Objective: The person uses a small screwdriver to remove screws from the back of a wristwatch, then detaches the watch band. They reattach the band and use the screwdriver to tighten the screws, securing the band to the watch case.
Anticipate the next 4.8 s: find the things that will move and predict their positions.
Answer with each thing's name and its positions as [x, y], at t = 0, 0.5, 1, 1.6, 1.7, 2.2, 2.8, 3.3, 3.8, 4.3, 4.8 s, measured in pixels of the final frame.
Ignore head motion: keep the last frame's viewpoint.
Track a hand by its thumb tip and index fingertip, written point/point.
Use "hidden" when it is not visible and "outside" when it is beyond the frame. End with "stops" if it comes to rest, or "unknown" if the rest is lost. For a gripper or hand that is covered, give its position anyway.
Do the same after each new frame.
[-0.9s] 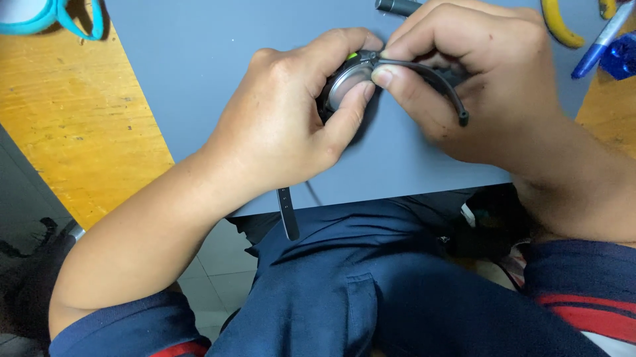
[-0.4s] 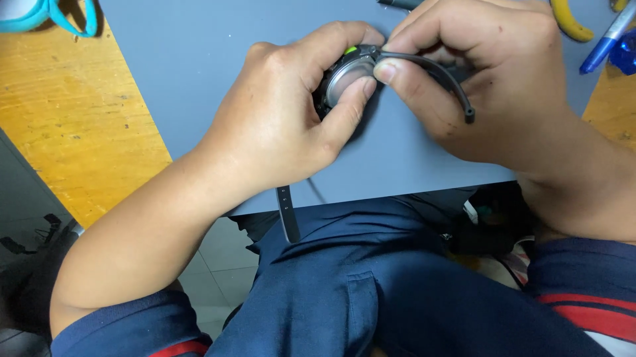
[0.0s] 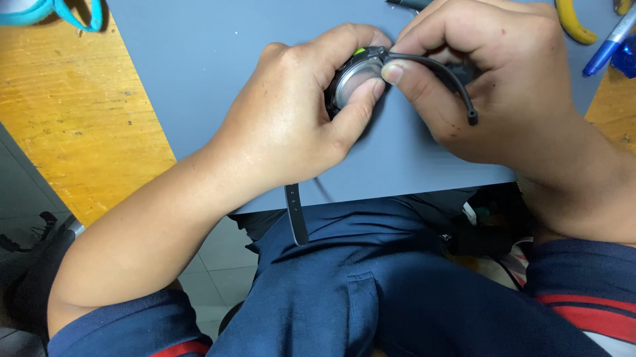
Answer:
left hand: [375, 87]/[393, 55] [375, 87]/[389, 62] [376, 87]/[386, 60] [376, 79]/[397, 66] [374, 76]/[397, 70] [373, 72]/[397, 66] [373, 70]/[386, 78] [375, 79]/[400, 65] [379, 85]/[403, 70] [374, 80]/[397, 72] [372, 78]/[397, 70]
right hand: [388, 61]/[403, 61] [387, 63]/[403, 60] [385, 59]/[401, 60] [387, 53]/[399, 61] [389, 53]/[400, 60] [390, 50]/[398, 59] [391, 48]/[401, 63] [393, 54]/[404, 69] [390, 58]/[402, 73] [400, 49]/[401, 54] [398, 49]/[404, 65]

